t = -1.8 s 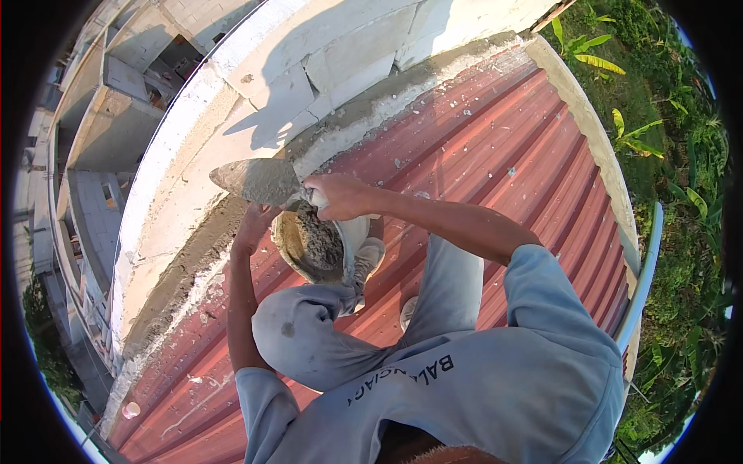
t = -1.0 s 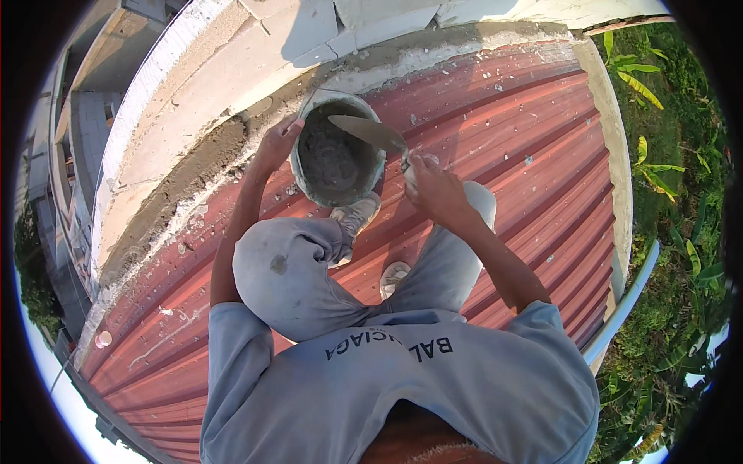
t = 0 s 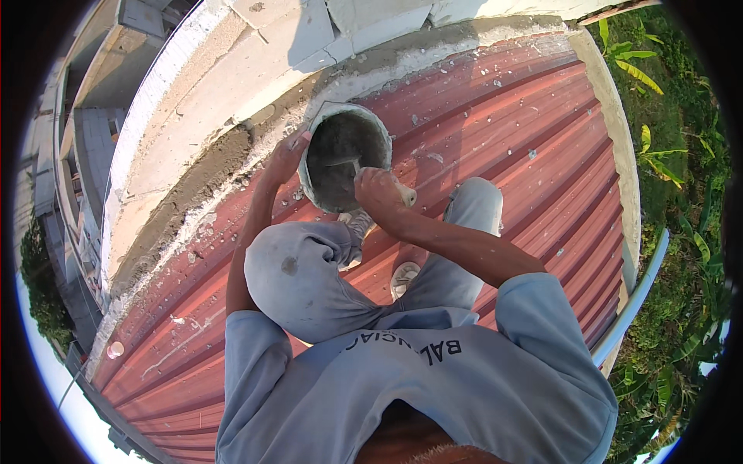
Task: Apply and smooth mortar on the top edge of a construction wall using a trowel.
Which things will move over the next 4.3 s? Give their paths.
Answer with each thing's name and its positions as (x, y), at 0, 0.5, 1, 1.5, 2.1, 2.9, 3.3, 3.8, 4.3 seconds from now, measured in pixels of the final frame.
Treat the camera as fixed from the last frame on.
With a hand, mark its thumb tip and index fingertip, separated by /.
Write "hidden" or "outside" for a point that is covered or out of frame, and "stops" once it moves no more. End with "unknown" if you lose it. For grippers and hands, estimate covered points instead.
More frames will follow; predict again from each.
pointed steel trowel with pale handle: (352, 166) (366, 167) (334, 181) (378, 149) (344, 182) (275, 96) (288, 130) (341, 87) (277, 142)
round bucket of mortar: (345, 158) (340, 158) (320, 158) (330, 158) (328, 158) (256, 206) stops
left hand: (309, 133)/(307, 125) (301, 134)/(297, 126) (268, 147)/(272, 141) (281, 144)/(284, 138) (279, 151)/(280, 162) (223, 250)/(233, 243) stops
right hand: (371, 186)/(369, 172) (379, 185)/(384, 174) (360, 204)/(363, 188) (396, 178)/(404, 167) (365, 198)/(366, 180) (321, 99)/(305, 82) (319, 143)/(322, 127) (364, 96)/(365, 83) (294, 152)/(302, 143)

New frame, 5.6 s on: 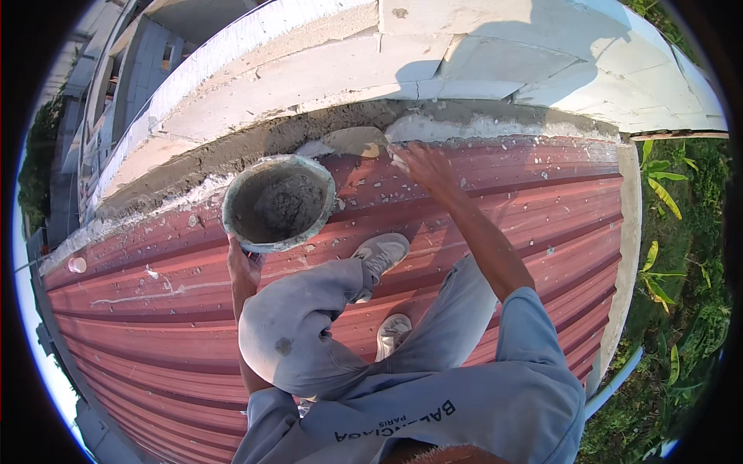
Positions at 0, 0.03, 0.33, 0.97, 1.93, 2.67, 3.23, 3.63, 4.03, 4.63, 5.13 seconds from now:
pointed steel trowel with pale handle: (367, 143) (370, 138) (448, 136) (436, 130) (367, 175) (338, 222) (307, 211) (315, 203) (316, 208) (525, 161) (455, 136)
round bucket of mortar: (279, 204) (281, 201) (277, 199) (282, 202) (334, 202) (330, 202) (298, 194) stops
left hand: (228, 230)/(242, 227) (230, 230)/(244, 227) (225, 230)/(238, 229) (252, 227)/(253, 222) (311, 207)/(305, 201) (289, 204)/(290, 196) (262, 184)/(267, 185) (241, 200)/(239, 202) (197, 134)/(177, 126) outside outside
right hand: (408, 161)/(405, 142) (408, 159)/(406, 141) (463, 157)/(466, 146) (457, 161)/(464, 150) (388, 201)/(386, 188) (358, 244)/(353, 223) (333, 248)/(333, 229) (335, 245)/(341, 228) (331, 252)/(329, 236) (475, 161)/(488, 165) (440, 144)/(438, 146)

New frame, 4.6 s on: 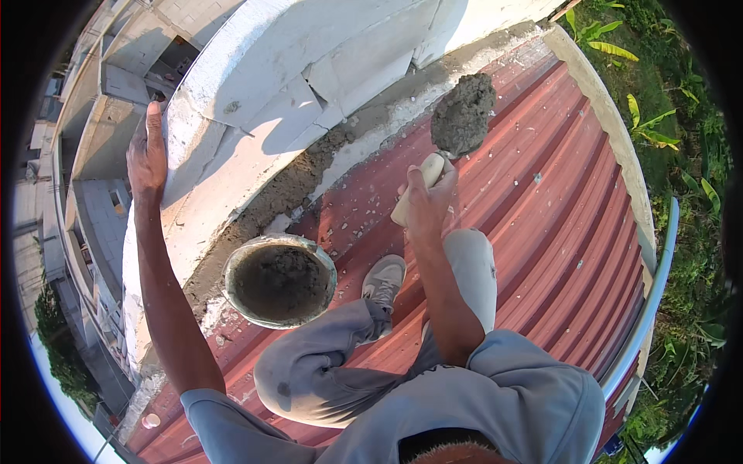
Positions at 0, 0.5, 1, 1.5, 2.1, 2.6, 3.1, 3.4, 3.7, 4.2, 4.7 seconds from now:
pointed steel trowel with pale handle: (456, 132) (385, 143) (344, 155) (383, 128) (345, 174) (342, 161) (412, 114) (412, 114) (364, 143) (314, 204) (346, 152)
left hand: (151, 105)/(149, 111) (158, 108)/(156, 113) (169, 99)/(161, 103) (166, 97)/(159, 105) (168, 95)/(162, 102) (165, 104)/(158, 107) (169, 104)/(165, 106) (166, 105)/(161, 106) (164, 103)/(161, 109) (167, 102)/(161, 102) (161, 100)/(161, 109)
right hand: (408, 167)/(426, 157) (375, 160)/(376, 162) (343, 173)/(337, 182) (385, 142)/(375, 155) (332, 213)/(338, 206) (370, 172)/(376, 163) (441, 122)/(446, 118) (430, 121)/(425, 136) (375, 148)/(371, 169) (327, 215)/(340, 212) (378, 154)/(386, 146)

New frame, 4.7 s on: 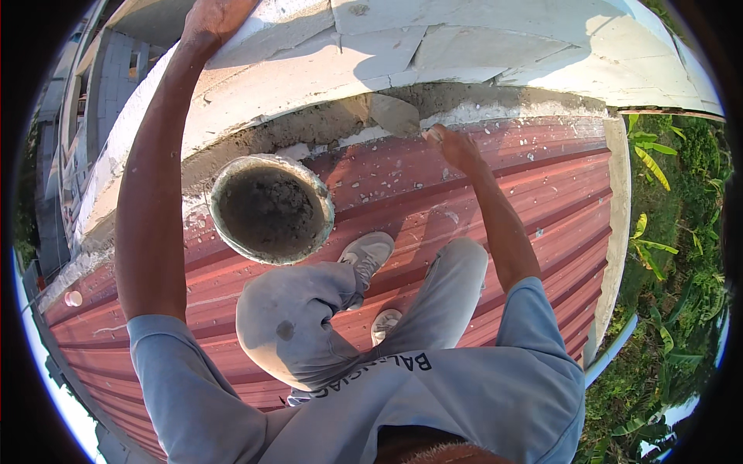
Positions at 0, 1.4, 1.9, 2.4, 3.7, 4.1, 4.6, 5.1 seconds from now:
pointed steel trowel with pale handle: (399, 119) (449, 121) (333, 124) (484, 121) (385, 207) (402, 220) (462, 206) (424, 176)
round bucket of mortar: (272, 210) (272, 210) (272, 210) (272, 210) (284, 203) (347, 221) (427, 190) (427, 183)
left hand: outside outside outside outside (219, 190)/(213, 182) (300, 163)/(292, 147) (413, 139)/(406, 122) (421, 148)/(414, 129)
right hand: (429, 137)/(437, 134) (460, 138)/(469, 139) (348, 131)/(363, 127) (504, 136)/(503, 145) (392, 257)/(398, 230) (405, 280)/(413, 251) (445, 261)/(458, 235) (418, 217)/(419, 206)

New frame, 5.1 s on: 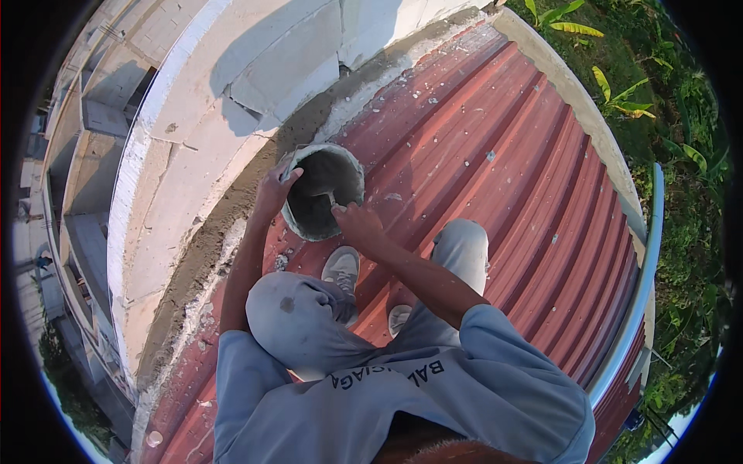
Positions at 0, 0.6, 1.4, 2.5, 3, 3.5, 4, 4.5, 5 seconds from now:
pointed steel trowel with pale handle: (325, 188) (322, 203) (316, 184) (336, 211) (319, 219) (298, 245) (303, 211) (441, 84) (381, 98)
round bucket of mortar: (323, 191) (313, 198) (324, 195) (314, 199) (313, 202) (289, 221) (243, 270) (248, 263) (248, 263)
left hand: (300, 171)/(292, 161) (287, 176)/(282, 166) (297, 179)/(294, 172) (287, 183)/(285, 176) (280, 186)/(280, 182) (246, 207)/(249, 205) (213, 294)/(203, 294) (122, 123)/(112, 122) (120, 124)/(124, 131)
right hand: (343, 221)/(340, 212) (345, 235)/(339, 221) (335, 218)/(334, 211) (359, 219)/(359, 206) (337, 238)/(336, 226) (330, 260)/(325, 247) (338, 255)/(332, 242) (395, 113)/(416, 113) (365, 116)/(376, 112)

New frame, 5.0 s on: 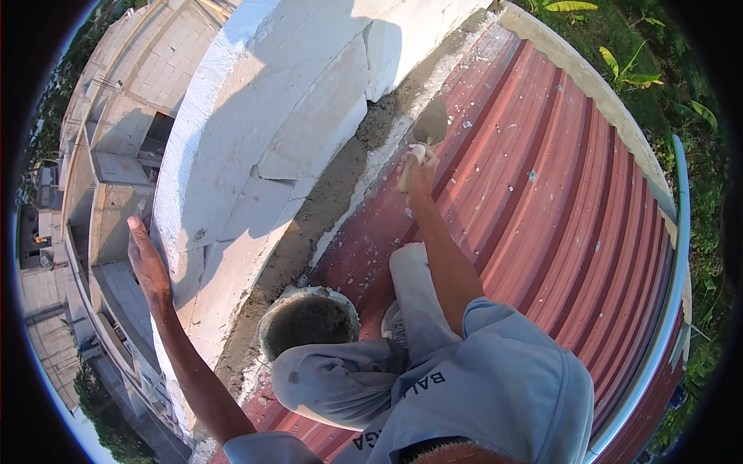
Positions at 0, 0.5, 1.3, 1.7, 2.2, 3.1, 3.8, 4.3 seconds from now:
pointed steel trowel with pale handle: (428, 130) (403, 129) (388, 128) (453, 131) (434, 115) (391, 147) (382, 136) (389, 135)
right hand: (414, 152)/(425, 145) (418, 143)/(411, 152) (375, 143)/(377, 145) (427, 147)/(426, 147) (413, 137)/(409, 141) (407, 153)/(396, 161) (394, 144)/(386, 160) (397, 140)/(394, 149)

